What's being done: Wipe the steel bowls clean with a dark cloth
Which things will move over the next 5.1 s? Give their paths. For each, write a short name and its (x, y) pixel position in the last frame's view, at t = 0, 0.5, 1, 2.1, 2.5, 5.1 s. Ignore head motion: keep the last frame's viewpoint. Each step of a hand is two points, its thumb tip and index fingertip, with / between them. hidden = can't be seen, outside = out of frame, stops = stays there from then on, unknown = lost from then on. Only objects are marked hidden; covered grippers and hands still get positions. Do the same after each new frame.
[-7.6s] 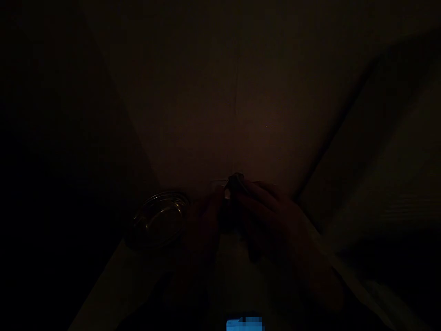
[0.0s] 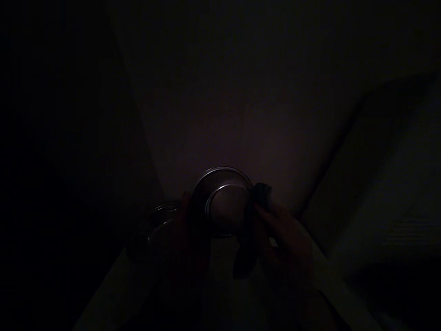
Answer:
dark cloth: (254, 221) (257, 229) (262, 225) (251, 207) (244, 208) (233, 227)
right hand: (259, 220)/(253, 204) (263, 213)/(255, 201) (263, 212)/(255, 202) (254, 217)/(243, 205) (248, 221)/(236, 209) (240, 237)/(231, 225)

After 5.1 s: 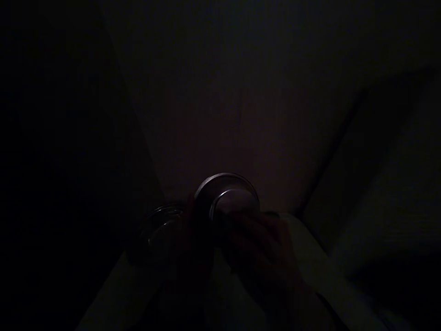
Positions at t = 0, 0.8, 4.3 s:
dark cloth: (233, 230) (233, 228) (242, 217)
right hand: (240, 240)/(231, 228) (241, 232)/(232, 219) (251, 222)/(243, 206)

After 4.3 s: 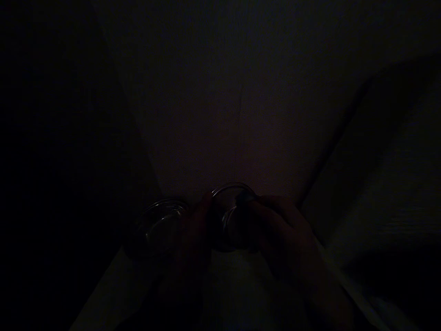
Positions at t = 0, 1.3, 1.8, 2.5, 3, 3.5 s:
dark cloth: (245, 213) (255, 214) (252, 223) (237, 232) (238, 235) (239, 223)
right hand: (254, 218)/(246, 202) (262, 214)/(254, 202) (258, 227)/(246, 213) (242, 241)/(230, 240) (239, 244)/(227, 242) (243, 231)/(232, 221)

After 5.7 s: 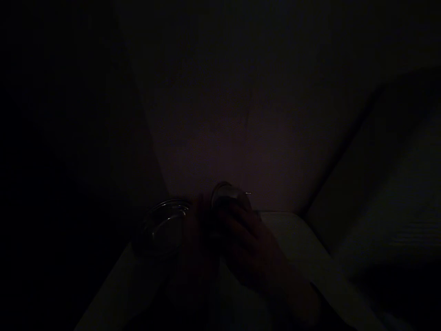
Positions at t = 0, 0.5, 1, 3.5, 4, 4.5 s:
small steel bowl: (228, 208) (231, 218) (242, 285) hidden hidden hidden
dark cloth: (227, 211) (232, 206) (251, 258) (236, 279) (235, 276) (241, 270)
left hand: (212, 192)/(218, 187) (215, 197)/(223, 195) (218, 241)/(242, 253) (217, 284)/(216, 278) unknown
right hand: (229, 243)/(217, 233) (233, 237)/(222, 227) (253, 289)/(240, 266) (238, 290)/(231, 264) (238, 288)/(230, 264) (242, 280)/(237, 254)

